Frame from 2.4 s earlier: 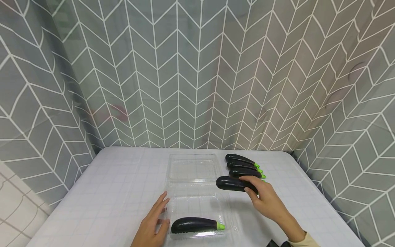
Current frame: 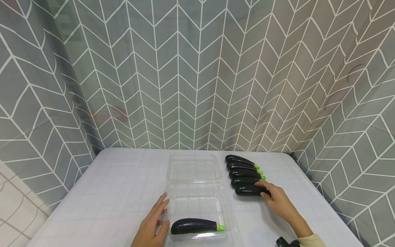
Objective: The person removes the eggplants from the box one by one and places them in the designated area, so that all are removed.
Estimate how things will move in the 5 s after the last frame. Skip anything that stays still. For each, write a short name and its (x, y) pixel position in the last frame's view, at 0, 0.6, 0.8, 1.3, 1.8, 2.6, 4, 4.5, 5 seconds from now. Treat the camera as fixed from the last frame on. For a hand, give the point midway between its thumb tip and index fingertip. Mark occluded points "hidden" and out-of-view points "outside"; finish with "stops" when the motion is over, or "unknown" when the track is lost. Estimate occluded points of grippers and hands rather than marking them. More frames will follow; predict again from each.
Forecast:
right hand: (259, 190) (258, 192) (258, 192) (258, 192) (259, 191) (257, 190) (212, 201) (200, 214) (196, 222)

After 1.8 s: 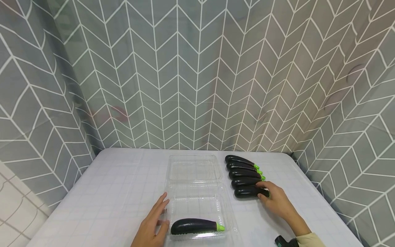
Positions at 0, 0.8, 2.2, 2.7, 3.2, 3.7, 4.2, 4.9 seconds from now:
right hand: (258, 191) (257, 190) (212, 201) (200, 215) (196, 222) stops

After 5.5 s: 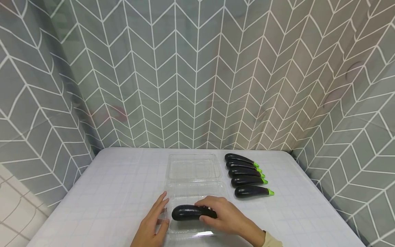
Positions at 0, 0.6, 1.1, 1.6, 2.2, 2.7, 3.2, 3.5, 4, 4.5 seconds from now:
dark purple eggplant with green stem: (196, 213) (198, 208) (201, 204) (207, 200) (214, 198) (219, 197) (224, 197) (227, 196) (232, 195) (238, 195)
right hand: (196, 215) (199, 210) (202, 207) (208, 203) (215, 200) (221, 199) (226, 199) (229, 198) (233, 197) (239, 197)

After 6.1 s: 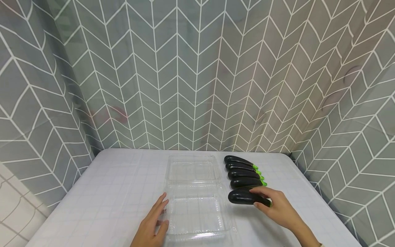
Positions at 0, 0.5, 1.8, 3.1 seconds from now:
dark purple eggplant with green stem: (249, 198) (252, 200) (255, 205) hidden
right hand: (251, 200) (255, 202) (258, 207) unknown

